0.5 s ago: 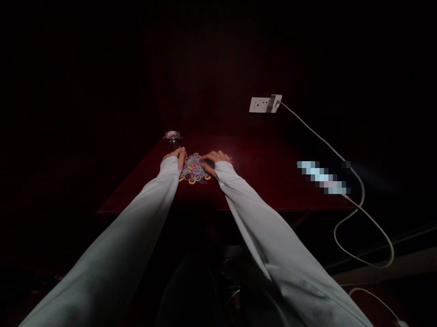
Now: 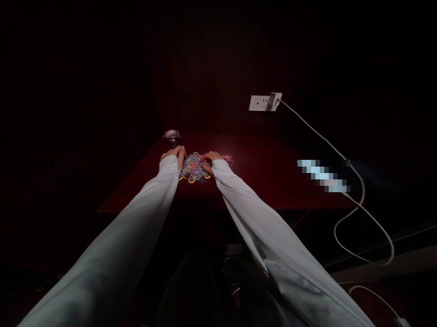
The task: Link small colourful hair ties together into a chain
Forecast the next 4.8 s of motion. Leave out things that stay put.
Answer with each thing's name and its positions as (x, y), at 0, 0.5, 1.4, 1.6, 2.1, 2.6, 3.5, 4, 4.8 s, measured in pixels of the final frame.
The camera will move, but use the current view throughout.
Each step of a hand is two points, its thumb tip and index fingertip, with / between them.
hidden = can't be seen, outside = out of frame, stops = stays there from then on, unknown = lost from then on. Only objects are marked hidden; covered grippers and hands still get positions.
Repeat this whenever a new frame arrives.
left hand: (180, 147)/(185, 155) (180, 148)/(185, 155) (193, 156)/(194, 157) (195, 158)/(198, 158) (195, 157)/(196, 160) (192, 154)/(191, 158) (198, 161)/(196, 162) (196, 157)/(194, 159) (190, 152)/(190, 156)
right hand: (201, 165)/(198, 163) (203, 155)/(201, 157) (202, 163)/(201, 161) (203, 162)/(201, 162) (201, 159)/(201, 160) (205, 160)/(201, 159) (203, 164)/(201, 163) (199, 161)/(199, 158) (208, 150)/(208, 154)

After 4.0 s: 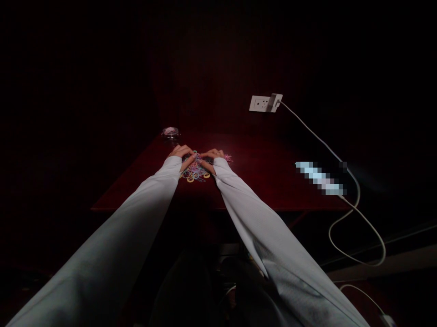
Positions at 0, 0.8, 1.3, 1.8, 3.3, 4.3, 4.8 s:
left hand: (194, 155)/(193, 158) (189, 151)/(189, 154) (180, 145)/(181, 150) (183, 146)/(184, 152) (195, 152)/(193, 161) stops
right hand: (198, 160)/(197, 157) (207, 149)/(207, 152) (202, 157)/(202, 158) (202, 158)/(200, 157) (197, 153)/(196, 153) (196, 154)/(197, 157) (197, 155)/(196, 157)

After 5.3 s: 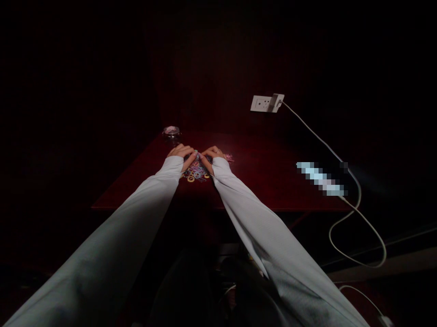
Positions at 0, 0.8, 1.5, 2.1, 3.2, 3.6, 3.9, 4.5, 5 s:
small pink hair tie: (198, 153) (198, 153) (198, 153) (239, 138) hidden hidden hidden hidden hidden
left hand: (197, 151)/(194, 159) (196, 151)/(194, 160) (196, 154)/(193, 159) (192, 151)/(193, 157) (164, 146)/(174, 144) (187, 166)/(178, 154) (186, 169)/(174, 158) (192, 171)/(182, 159) (187, 155)/(185, 148)
right hand: (199, 154)/(197, 157) (199, 156)/(198, 157) (199, 155)/(198, 157) (239, 139)/(235, 140) (241, 153)/(238, 153) (244, 154)/(241, 155) (241, 155)/(239, 155) (240, 155)/(239, 155) (233, 153)/(232, 153)

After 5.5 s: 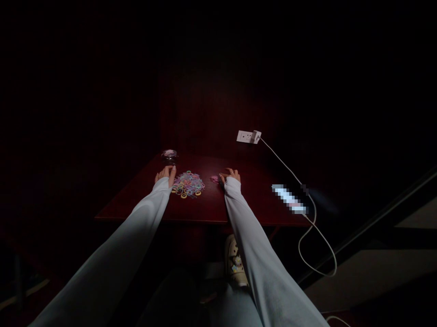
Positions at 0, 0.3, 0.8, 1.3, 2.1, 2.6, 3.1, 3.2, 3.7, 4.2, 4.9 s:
left hand: (171, 168)/(174, 168) (172, 169)/(174, 169) (173, 167)/(175, 168) (167, 165)/(173, 166) (170, 170)/(172, 173) (169, 171)/(172, 179) (179, 178)/(177, 182) (179, 179)/(177, 182) (178, 172)/(175, 181) (177, 176)/(174, 183) (178, 172)/(175, 180)
right hand: (220, 174)/(219, 174) (224, 171)/(222, 174) (221, 173)/(219, 178) (208, 173)/(204, 172) (209, 173)/(203, 171) (205, 173)/(200, 174) (204, 173)/(199, 174) stops

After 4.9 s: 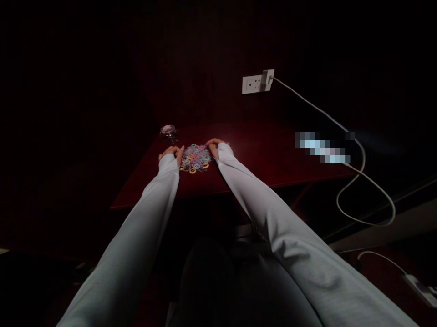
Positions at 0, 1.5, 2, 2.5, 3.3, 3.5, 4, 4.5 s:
left hand: (181, 148)/(180, 157) (184, 151)/(183, 159) (186, 151)/(185, 160) (184, 145)/(184, 155) (192, 145)/(194, 154) (190, 144)/(192, 156) (192, 145)/(193, 156) (193, 146)/(193, 157)
right hand: (208, 143)/(204, 146) (208, 145)/(205, 147) (208, 144)/(204, 148) (206, 146)/(203, 149) (193, 153)/(190, 149) (193, 153)/(191, 150) (193, 155)/(193, 153) (193, 156)/(193, 154)

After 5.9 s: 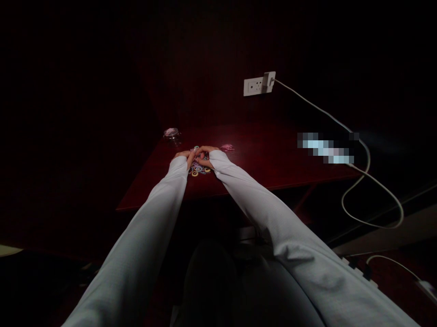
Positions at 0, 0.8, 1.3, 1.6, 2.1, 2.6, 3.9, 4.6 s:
right hand: (195, 159)/(195, 157) (198, 155)/(199, 156) (198, 154)/(200, 156) (199, 148)/(200, 152) (197, 152)/(198, 157) (199, 152)/(200, 155) (194, 149)/(200, 153) (197, 149)/(201, 154)

